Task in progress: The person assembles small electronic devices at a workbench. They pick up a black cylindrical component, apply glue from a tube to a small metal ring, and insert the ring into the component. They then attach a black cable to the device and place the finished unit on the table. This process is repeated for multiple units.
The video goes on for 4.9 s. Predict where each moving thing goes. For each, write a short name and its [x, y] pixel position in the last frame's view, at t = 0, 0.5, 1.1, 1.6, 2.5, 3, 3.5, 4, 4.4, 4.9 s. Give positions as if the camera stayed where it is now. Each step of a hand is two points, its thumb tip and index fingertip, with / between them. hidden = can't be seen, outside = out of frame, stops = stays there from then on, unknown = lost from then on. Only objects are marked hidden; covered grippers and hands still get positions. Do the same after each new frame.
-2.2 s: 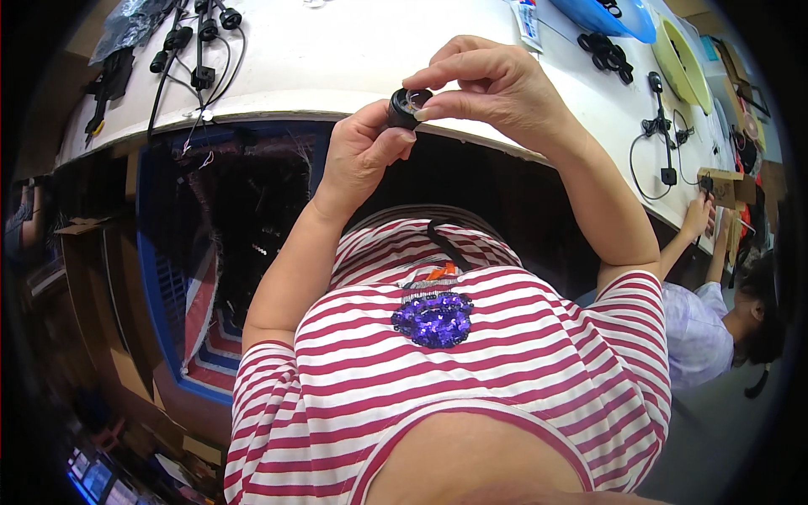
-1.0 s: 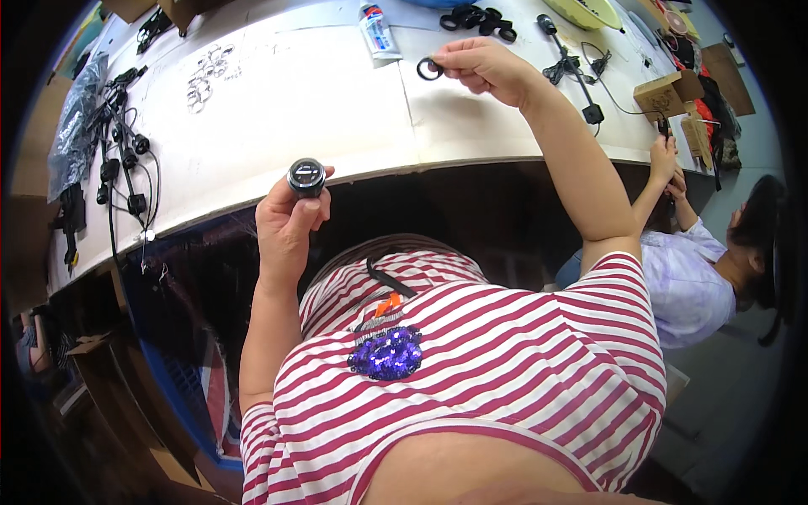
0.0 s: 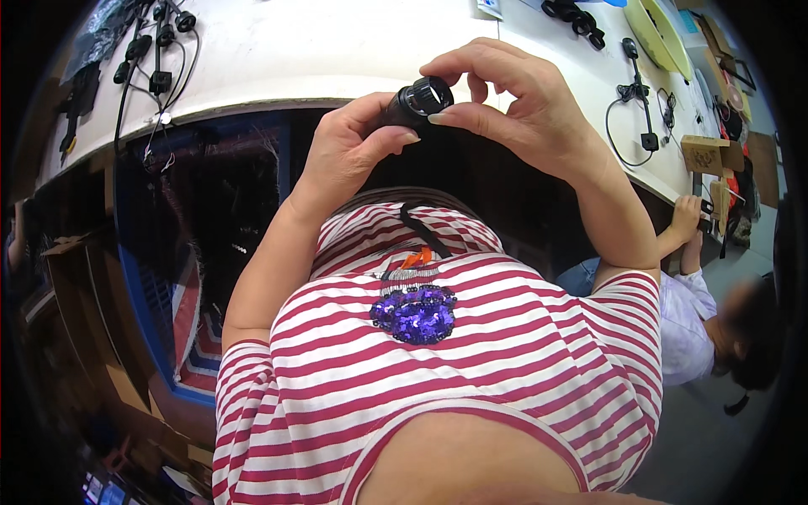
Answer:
black gooseneck lamp with cable: [404, 107] [391, 131] [407, 134] [400, 125] [659, 218] [678, 149] [681, 131] [654, 92] [657, 82] [657, 97]
black plastic ring cap: [431, 96] [426, 113] [447, 111] [439, 103] hidden hidden hidden hidden hidden hidden
left hand: [413, 134]/[417, 112] [422, 148]/[421, 124] [438, 160]/[433, 133] [438, 147]/[424, 121] [277, 56]/[325, 22] [318, 79]/[346, 55] [331, 82]/[349, 60] [324, 84]/[329, 66] [154, 41]/[151, 38] [182, 6]/[177, 12]
right hand: [447, 117]/[433, 70] [439, 132]/[432, 95] [449, 135]/[443, 91] [440, 118]/[441, 96] [628, 132]/[579, 148] unknown

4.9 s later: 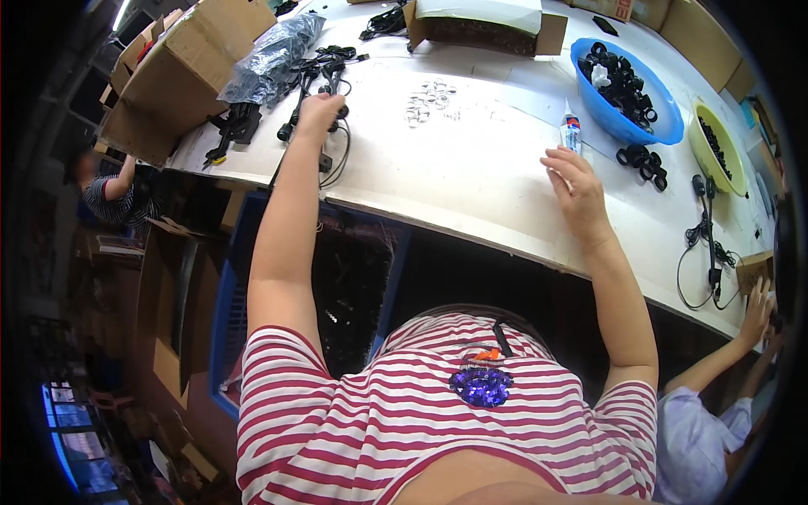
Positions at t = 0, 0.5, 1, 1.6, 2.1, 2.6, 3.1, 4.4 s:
black gooseneck lamp with cable: [336, 101] [298, 67] [399, 219] [465, 216] [424, 247] [414, 261] [502, 309] [493, 294]
left hand: [345, 99]/[340, 101] [260, 128]/[281, 90] [321, 199]/[345, 149] [343, 196]/[389, 180] [361, 233]/[403, 192] [395, 251]/[424, 208] [510, 316]/[517, 297] [482, 290]/[488, 280]
right hand: [556, 171]/[551, 161] [557, 166]/[561, 137] [470, 259]/[481, 243] [496, 297]/[494, 294] [499, 297]/[496, 292] [508, 299]/[505, 292] [500, 301]/[498, 292] [504, 295]/[505, 289]

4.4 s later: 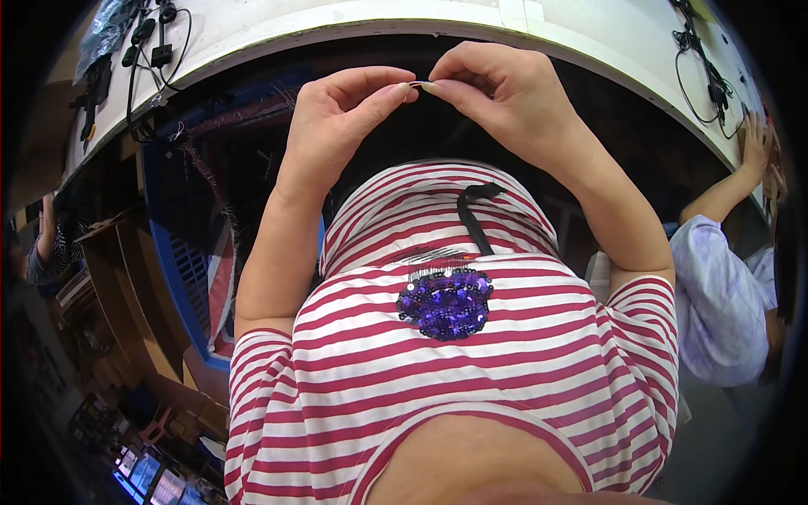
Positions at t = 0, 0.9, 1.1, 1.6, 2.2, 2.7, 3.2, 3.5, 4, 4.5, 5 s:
black gooseneck lamp with cable: [419, 88] [435, 102] [435, 103] [431, 82] [430, 84] [424, 78] [460, 110] [403, 72] [368, 90] [332, 44] [350, 58]
white glue tube: outside outside outside outside outside outside outside outside outside outside [436, 90]
left hand: [401, 91]/[408, 78] [417, 105]/[413, 103] [419, 107]/[419, 103] [409, 81]/[420, 84] [420, 87]/[421, 89] [407, 79]/[412, 90] [436, 110]/[422, 68] [405, 77]/[418, 59] [408, 102]/[391, 82] [392, 36]/[383, 26] [419, 55]/[413, 39]
right hand: [439, 87]/[438, 79] [448, 96]/[451, 103] [448, 96]/[447, 105] [449, 88]/[442, 73] [455, 98]/[448, 82] [445, 96]/[438, 83] [458, 38]/[440, 39] [454, 104]/[444, 80] outside outside [409, 49]/[432, 47]

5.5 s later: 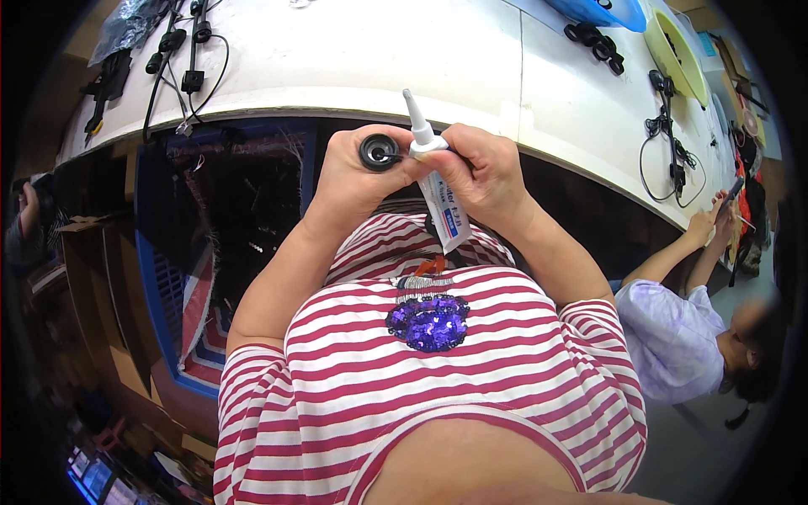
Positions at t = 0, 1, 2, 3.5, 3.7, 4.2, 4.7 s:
black gooseneck lamp with cable: [379, 153] [382, 137] [379, 141] [390, 150] [377, 140] [382, 152] [388, 157]
white glue tube: [438, 187] [509, 177] [495, 197] [466, 187] [495, 200] [480, 207] [480, 211]
left hand: [431, 164]/[427, 148] [417, 156]/[422, 135] [425, 172]/[426, 139] [439, 178]/[437, 144] [427, 175]/[424, 133] [423, 174]/[428, 143] [421, 171]/[429, 141]
right hand: [424, 157]/[444, 160] [474, 126]/[471, 160] [460, 144]/[455, 177] [448, 162]/[458, 161] [475, 161]/[466, 181] [442, 167]/[443, 195] [433, 176]/[427, 194]

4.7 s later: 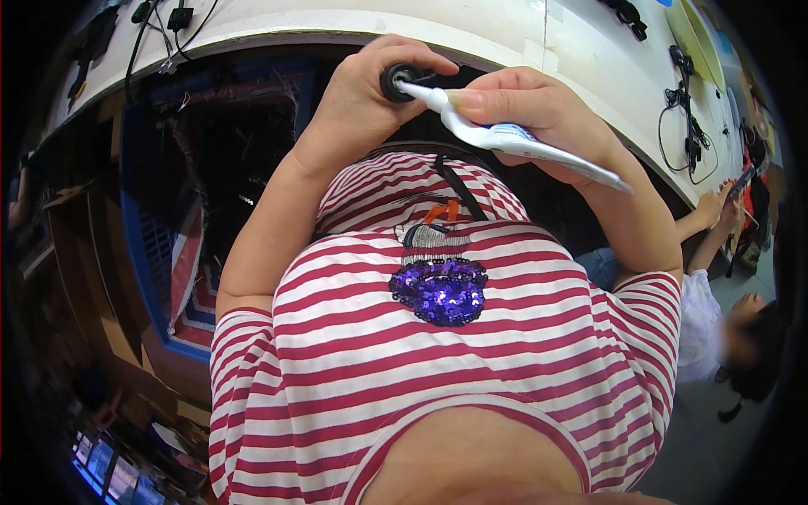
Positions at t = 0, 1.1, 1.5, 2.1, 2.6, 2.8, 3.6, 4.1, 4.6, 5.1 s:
black gooseneck lamp with cable: [399, 82] [388, 23] [398, 33] [409, 55] outside [279, 7] [368, 17] [411, 17] [452, 38] [427, 25]
white glue tube: [511, 139] outside outside stops
small clear round lens: hidden hidden hidden hidden hidden hidden outside [422, 5] [455, 35] [429, 20]
left hand: [435, 100]/[446, 68] [414, 47]/outside [434, 34]/outside [468, 69]/outside [334, 13]/outside [287, 26]/outside [366, 33]/[395, 11] [413, 30]/[428, 27] [457, 52]/[465, 44] [436, 41]/[450, 32]
right hand: [456, 95]/[445, 120] outside [401, 133]/[390, 116] [393, 132]/[392, 134] outside outside outside [446, 12]/outside [513, 29]/outside outside

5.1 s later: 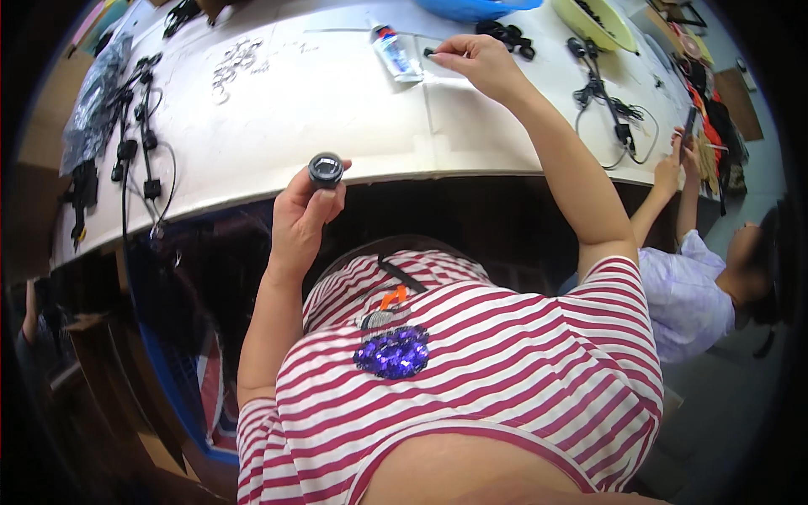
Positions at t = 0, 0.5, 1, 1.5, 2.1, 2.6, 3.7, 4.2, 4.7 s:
black gooseneck lamp with cable: [326, 170] [302, 178] [330, 188] [353, 203] [356, 194] [366, 196] [364, 196] [366, 194] [373, 195]
black plastic ring cap: [432, 53] [355, 127] [334, 178] [362, 199] [369, 184] [378, 189] [380, 188] [377, 186] [387, 184]
small clear round lens: [326, 165] [302, 172] hidden hidden hidden hidden hidden hidden hidden
left hand: [334, 186]/[348, 164] [308, 195]/[320, 168] [342, 205]/[345, 182] [360, 223]/[367, 201] [362, 212]/[371, 195] [369, 218]/[376, 196] [371, 215]/[376, 198] [374, 213]/[380, 198] [378, 217]/[383, 196]
right hand: [438, 58]/[443, 58] [359, 125]/[350, 102] [349, 190]/[318, 164] [378, 204]/[345, 184] [386, 200]/[351, 172] [387, 219]/[362, 175] [394, 200]/[354, 177] [388, 208]/[360, 173] [394, 211]/[391, 168]

